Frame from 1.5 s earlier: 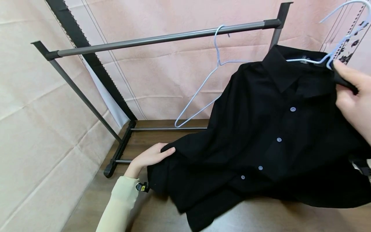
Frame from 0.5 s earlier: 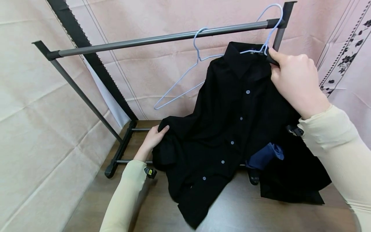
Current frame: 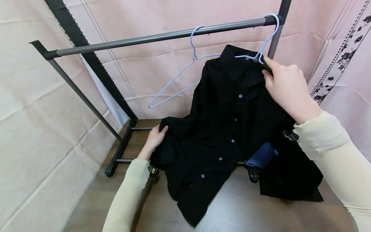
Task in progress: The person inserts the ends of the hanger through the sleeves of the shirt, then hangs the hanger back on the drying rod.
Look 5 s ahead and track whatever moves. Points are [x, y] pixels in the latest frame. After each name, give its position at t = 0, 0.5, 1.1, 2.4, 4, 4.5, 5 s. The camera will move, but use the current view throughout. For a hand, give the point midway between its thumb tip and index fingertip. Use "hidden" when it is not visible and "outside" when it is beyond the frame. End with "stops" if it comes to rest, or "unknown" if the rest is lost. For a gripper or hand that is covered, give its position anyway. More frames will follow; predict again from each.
black button-up shirt: [235, 129] [239, 127] [240, 122] [235, 117] [243, 116] stops
blue button-up shirt: [263, 155] [263, 155] [263, 155] [263, 155] [263, 155] [290, 152] [291, 155]
left hand: [166, 126] [166, 118] [175, 117] [188, 129] [267, 162] [265, 160] [259, 159]
right hand: [263, 61] [279, 94] [286, 167] unknown

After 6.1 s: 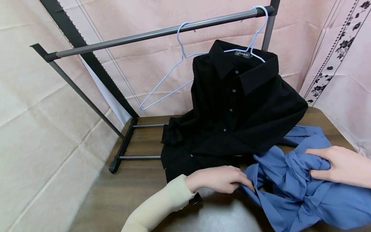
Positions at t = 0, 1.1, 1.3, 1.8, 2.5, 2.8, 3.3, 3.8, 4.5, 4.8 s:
blue button-up shirt: [301, 184] [251, 163] [235, 151] [225, 156] [225, 161] [233, 165] [233, 167] [234, 165] [228, 147] [223, 146]
left hand: [245, 186] [177, 123] [172, 119] [183, 138] [191, 141] [214, 164] [224, 186] [221, 188] [212, 123] [208, 114]
right hand: [305, 164] [265, 129] [251, 127] [230, 132] [229, 135] [250, 158] [249, 187] [251, 188] [253, 164] [248, 148]

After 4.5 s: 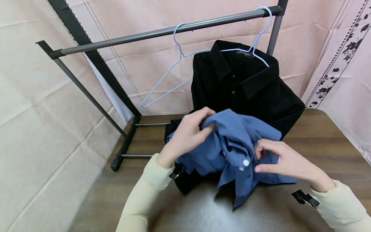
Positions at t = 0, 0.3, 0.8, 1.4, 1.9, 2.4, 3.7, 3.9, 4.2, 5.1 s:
blue button-up shirt: [232, 148] [226, 147] [220, 150] [218, 150] [220, 153] [217, 149] [219, 148] [221, 148] [224, 146] [222, 144]
left hand: [215, 123] [211, 114] [201, 126] [201, 118] [212, 145] [199, 131] [188, 109] [202, 108] [212, 104] [204, 100]
right hand: [256, 165] [251, 149] [242, 140] [237, 139] [228, 142] [238, 133] [243, 127] [233, 140] [214, 162] [227, 148]

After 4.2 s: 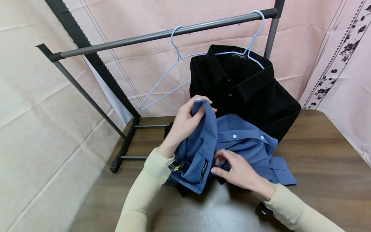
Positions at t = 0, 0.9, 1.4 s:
left hand: [209, 105] [200, 102] unknown
right hand: [211, 163] [224, 149] unknown

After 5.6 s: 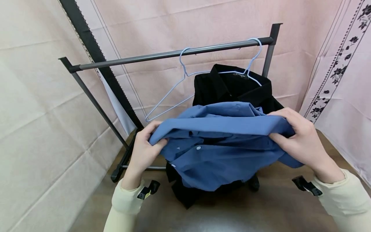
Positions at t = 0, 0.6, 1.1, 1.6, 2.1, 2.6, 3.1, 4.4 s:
blue button-up shirt: [220, 145] [220, 179] [219, 180] [218, 171] stops
left hand: [168, 133] [186, 154] [191, 156] [180, 140] [175, 136] [189, 139] [178, 130] [161, 99]
right hand: [265, 125] [243, 146] [230, 144] [242, 123] [247, 126] [244, 134] [248, 129] [244, 133]

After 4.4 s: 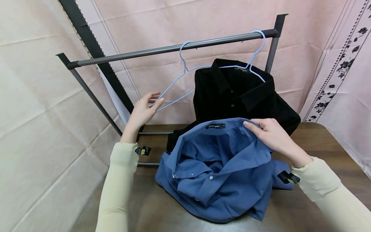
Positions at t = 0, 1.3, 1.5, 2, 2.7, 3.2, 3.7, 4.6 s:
light blue wire hanger: [185, 75] [173, 71] [157, 64] [155, 89] [161, 112] [187, 128] [203, 128] [222, 126]
left hand: [161, 96] [154, 97] [146, 96] [141, 115] [140, 139] [154, 150] [168, 150] [188, 138]
right hand: [247, 130] [246, 131] [246, 131] [247, 131] [251, 129] [255, 128] [255, 129] [255, 126]

